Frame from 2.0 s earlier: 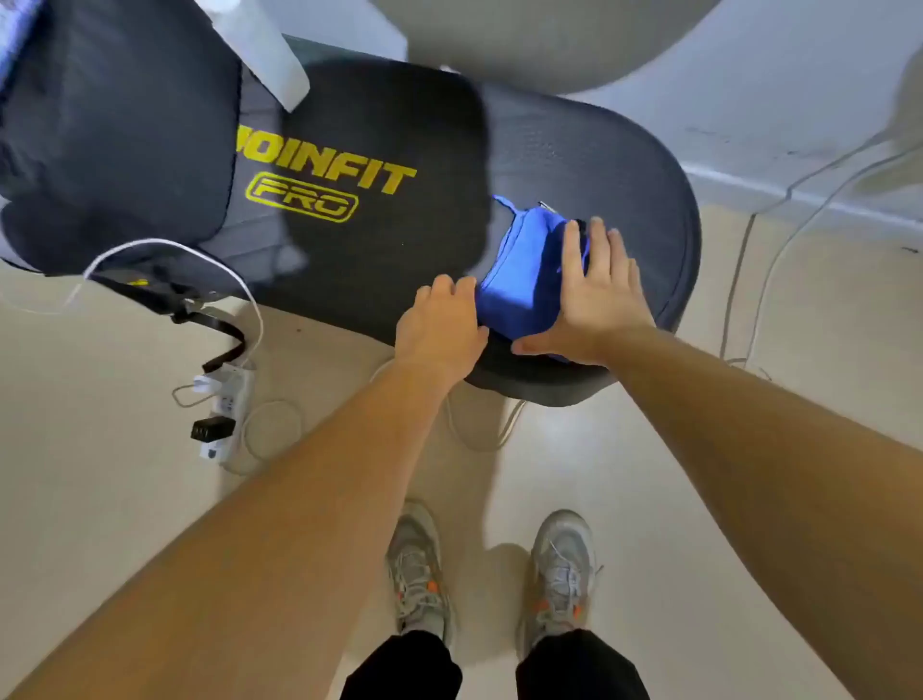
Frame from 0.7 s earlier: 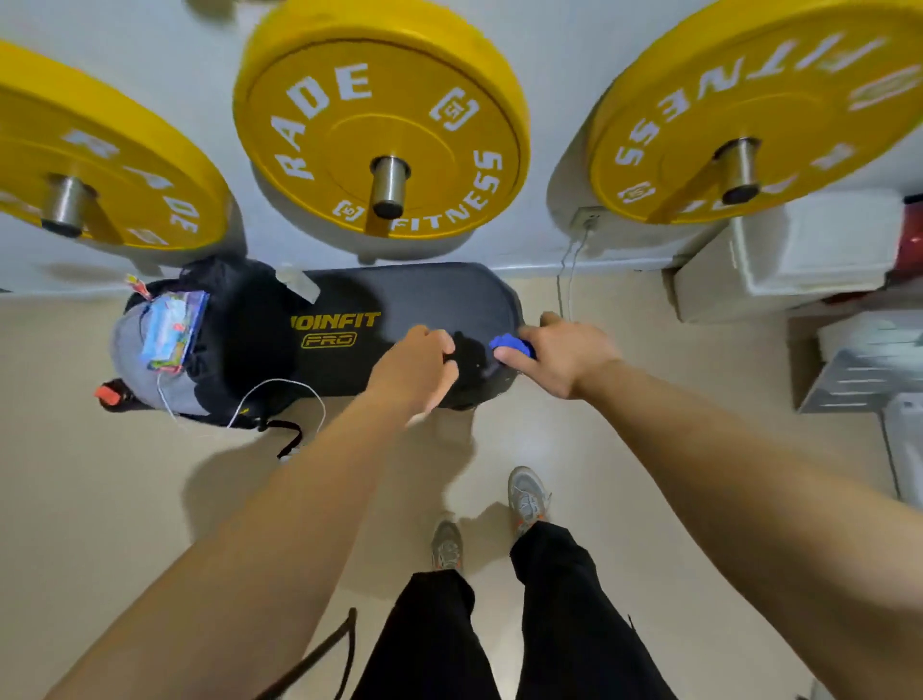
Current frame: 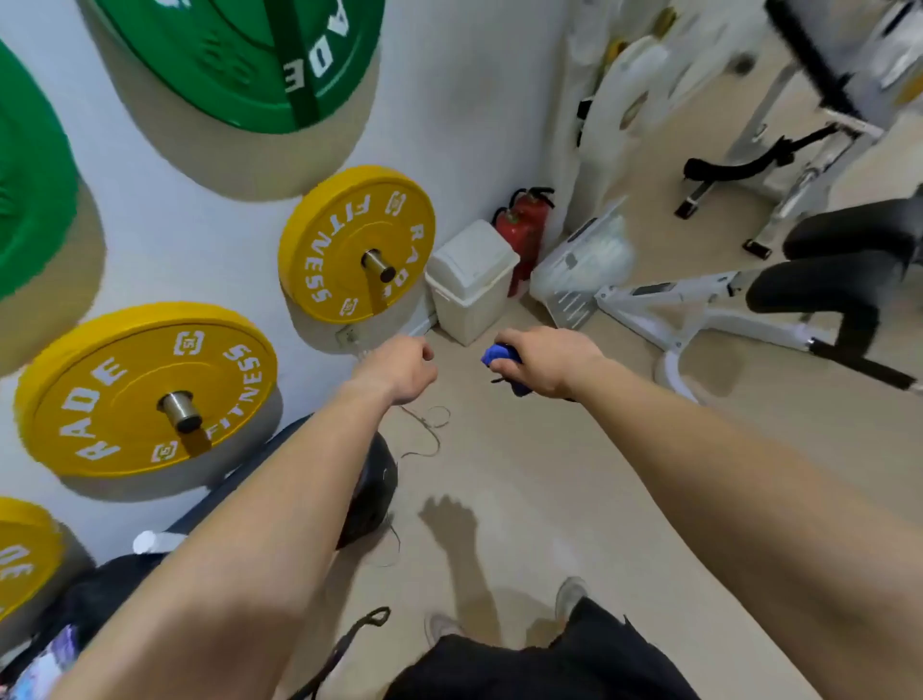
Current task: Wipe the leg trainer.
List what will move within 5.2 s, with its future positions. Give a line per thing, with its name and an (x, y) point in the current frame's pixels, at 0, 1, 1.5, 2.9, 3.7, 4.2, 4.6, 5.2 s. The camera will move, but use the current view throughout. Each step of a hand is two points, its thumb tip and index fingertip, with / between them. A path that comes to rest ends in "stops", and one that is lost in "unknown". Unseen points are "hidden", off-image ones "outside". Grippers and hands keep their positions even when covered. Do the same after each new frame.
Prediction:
blue towel: (503, 361) (908, 309) (840, 219) (702, 263) (698, 279) (689, 276) (690, 279) (720, 276)
left hand: (429, 363)/(430, 353) (786, 279)/(776, 276) (753, 205)/(747, 210) (698, 264)/(693, 268) (686, 278)/(684, 275) (681, 283)/(678, 276) (680, 291)/(682, 282) (704, 280)/(716, 270)
right hand: (493, 359)/(505, 355) (898, 299)/(907, 306) (835, 210)/(837, 218) (701, 265)/(709, 256) (723, 284)/(722, 280) (695, 281)/(709, 272) (696, 286)/(714, 274) (712, 281)/(735, 272)

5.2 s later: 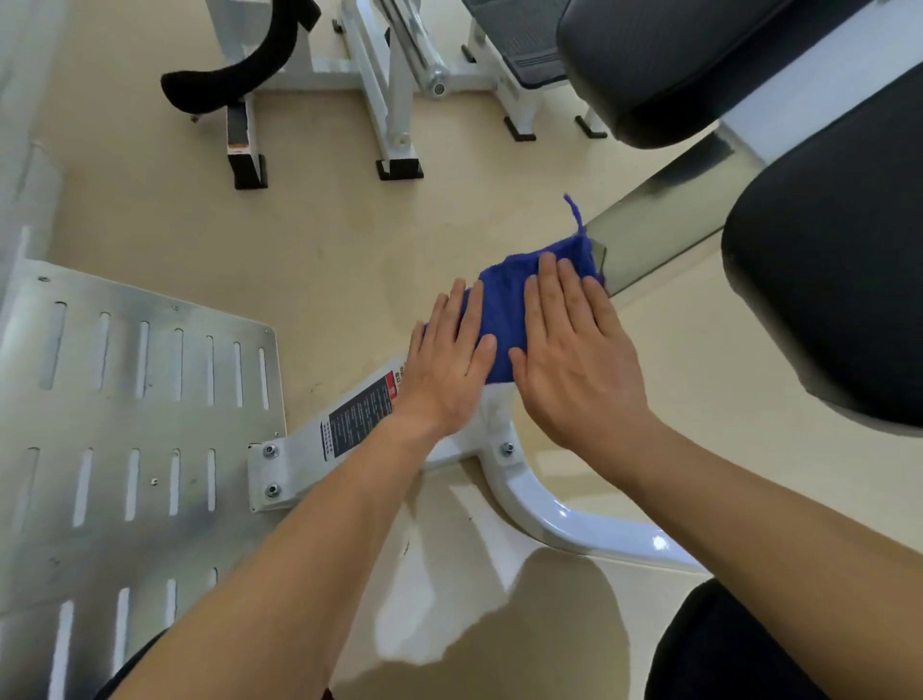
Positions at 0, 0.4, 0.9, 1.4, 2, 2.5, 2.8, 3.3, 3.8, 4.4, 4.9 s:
blue towel: (513, 303) (487, 302) (420, 359) (389, 405) (361, 442) (322, 454) (313, 443) (360, 436) (465, 371) (553, 319) (582, 291)
left hand: (483, 337)/(472, 284) (460, 339)/(447, 299) (399, 385)/(391, 376) (384, 442)/(356, 409) (349, 465)/(324, 448) (334, 469)/(305, 443) (316, 454)/(286, 423) (356, 456)/(339, 422) (449, 390)/(456, 333) (545, 325)/(549, 270) (570, 296)/(586, 234)
right hand: (520, 339)/(547, 271) (484, 311)/(499, 243) (432, 369)/(431, 311) (403, 398)/(396, 347) (378, 447)/(360, 401) (327, 452)/(312, 422) (318, 446)/(310, 418) (372, 446)/(355, 400) (491, 398)/(488, 358) (571, 350)/(588, 307) (577, 321)/(632, 300)

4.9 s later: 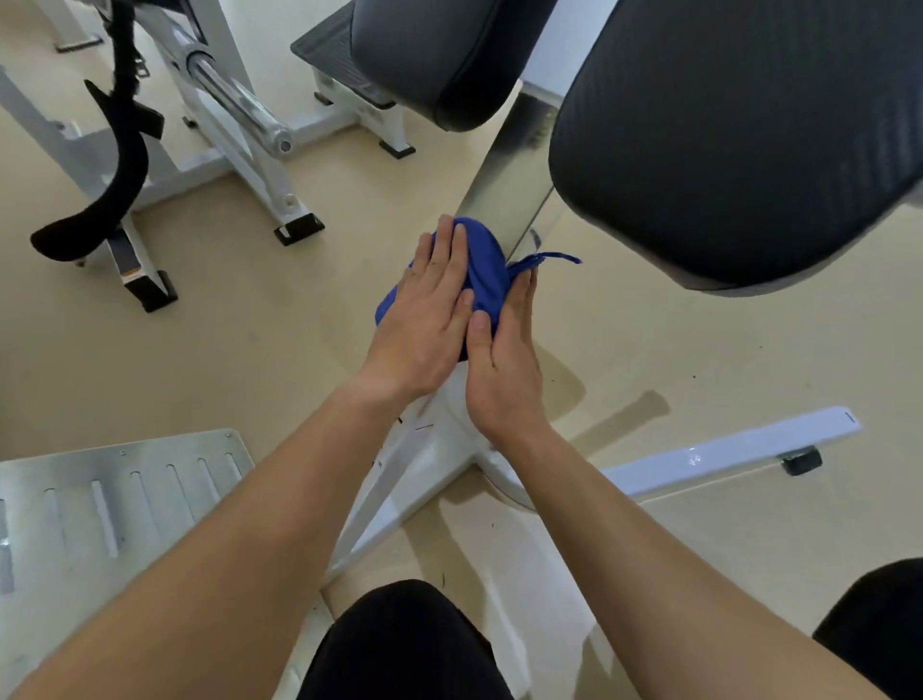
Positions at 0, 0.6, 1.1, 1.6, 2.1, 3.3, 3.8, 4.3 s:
blue towel: (475, 279) (518, 219) (472, 267) (435, 336) (444, 338) (468, 367) (444, 383) (437, 368)
left hand: (466, 287)/(455, 226) (492, 233)/(501, 158) (492, 297)/(506, 244) (465, 344)/(441, 298) (488, 331)/(426, 292) (458, 371)/(454, 328) (446, 395)/(421, 346) (452, 364)/(410, 315)
right hand: (479, 307)/(524, 267) (513, 249)/(562, 202) (540, 301)/(520, 293) (504, 319)/(472, 355) (498, 321)/(482, 351) (513, 371)/(515, 405) (488, 390)/(473, 393) (480, 376)/(459, 396)

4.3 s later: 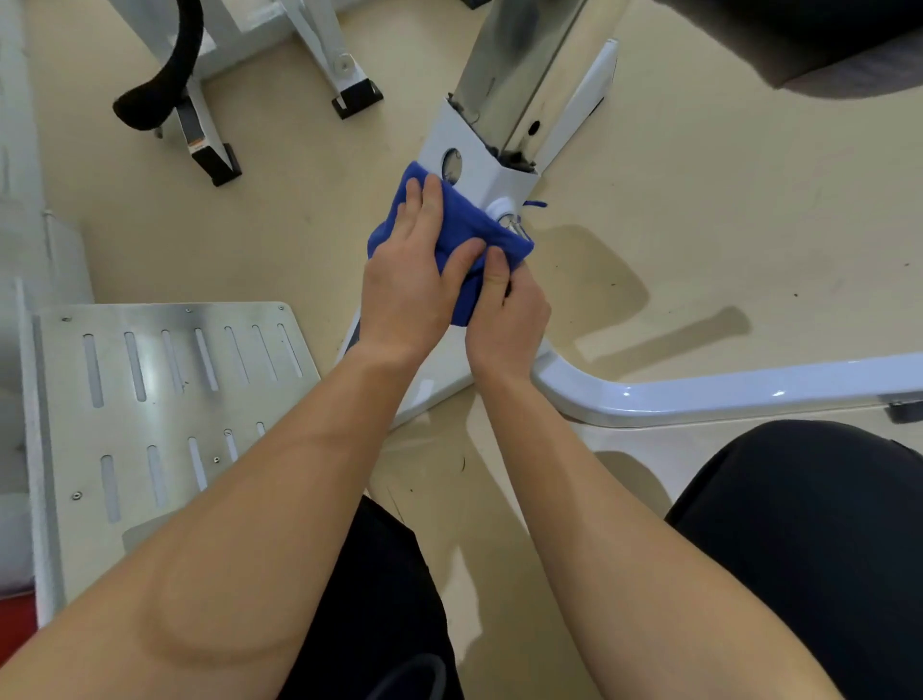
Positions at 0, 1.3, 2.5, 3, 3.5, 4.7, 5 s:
blue towel: (453, 238) (441, 234) (392, 334) (379, 352) (369, 352) (366, 398) (364, 405)
left hand: (468, 233)/(425, 170) (461, 238)/(417, 184) (400, 338)/(365, 296) (388, 361)/(354, 323) (387, 366)/(354, 330) (379, 399)/(358, 378) (370, 405)/(338, 376)
right hand: (502, 252)/(478, 274) (496, 246)/(476, 274) (433, 336)/(414, 344) (418, 359)/(405, 360) (414, 364)/(402, 363) (398, 402)/(396, 413) (395, 399)/(393, 410)

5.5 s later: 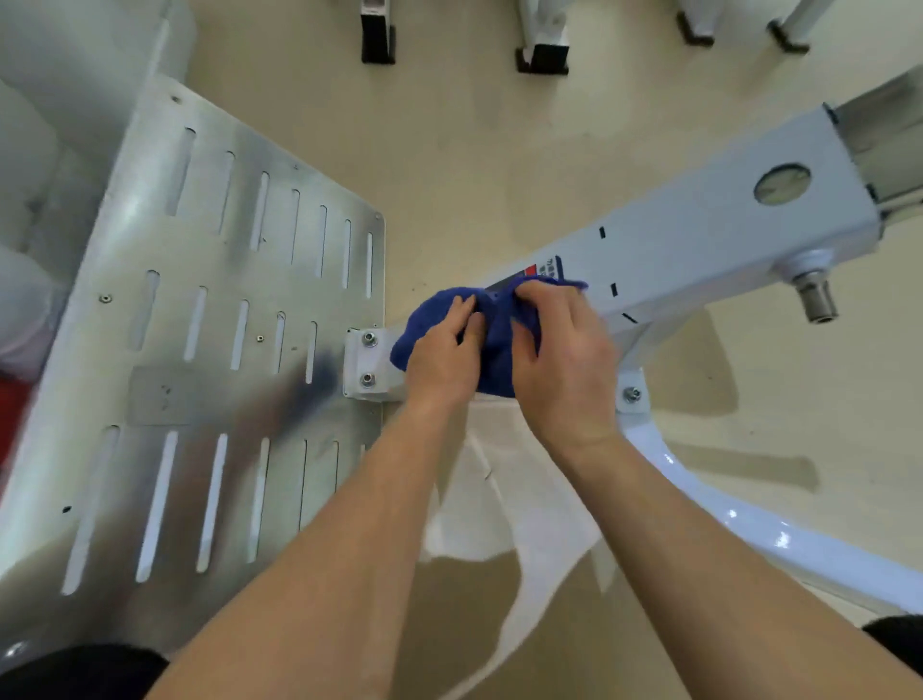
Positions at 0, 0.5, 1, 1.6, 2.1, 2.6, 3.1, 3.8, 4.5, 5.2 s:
blue towel: (486, 326) (456, 317) (456, 312) (573, 265) (659, 215) outside outside (707, 428) (521, 376) (516, 370)
left hand: (473, 312)/(473, 289) (434, 345)/(429, 317) (451, 327)/(445, 300) (546, 318)/(554, 296) (647, 237)/(629, 192) (871, 139)/outside outside (657, 409)/(680, 385) (506, 406)/(491, 373) (500, 392)/(488, 356)
right hand: (529, 317)/(521, 292) (474, 307)/(488, 268) (486, 297)/(499, 269) (614, 241)/(626, 195) (729, 174)/(753, 145) outside (899, 203)/outside (725, 484)/(759, 431) (549, 407)/(556, 367) (530, 406)/(543, 367)

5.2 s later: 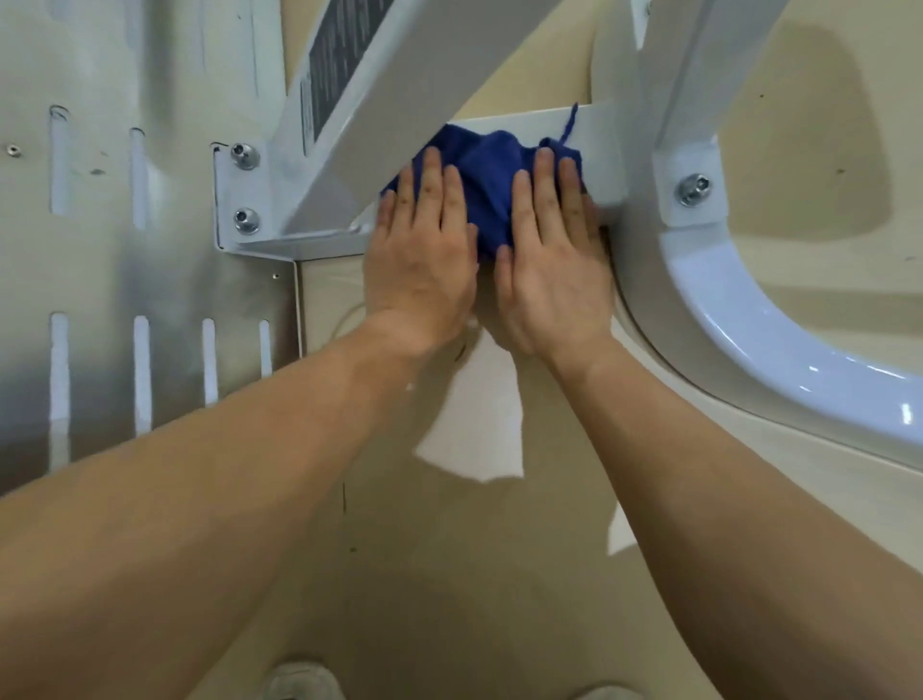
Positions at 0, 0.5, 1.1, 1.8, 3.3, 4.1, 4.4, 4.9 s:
blue towel: (485, 182) (475, 172) (519, 151) (519, 176) (319, 264) (303, 267) (358, 266) (448, 254)
left hand: (459, 224)/(439, 165) (463, 205)/(439, 152) (499, 181)/(495, 133) (500, 211)/(502, 148) (292, 249)/(287, 268) (261, 253)/(262, 269) (311, 249)/(315, 259) (415, 230)/(413, 251)
right hand: (510, 241)/(533, 173) (492, 221)/(501, 161) (541, 188)/(561, 122) (529, 203)/(533, 129) (344, 267)/(350, 254) (330, 250)/(338, 240) (388, 247)/(400, 283) (463, 250)/(467, 251)

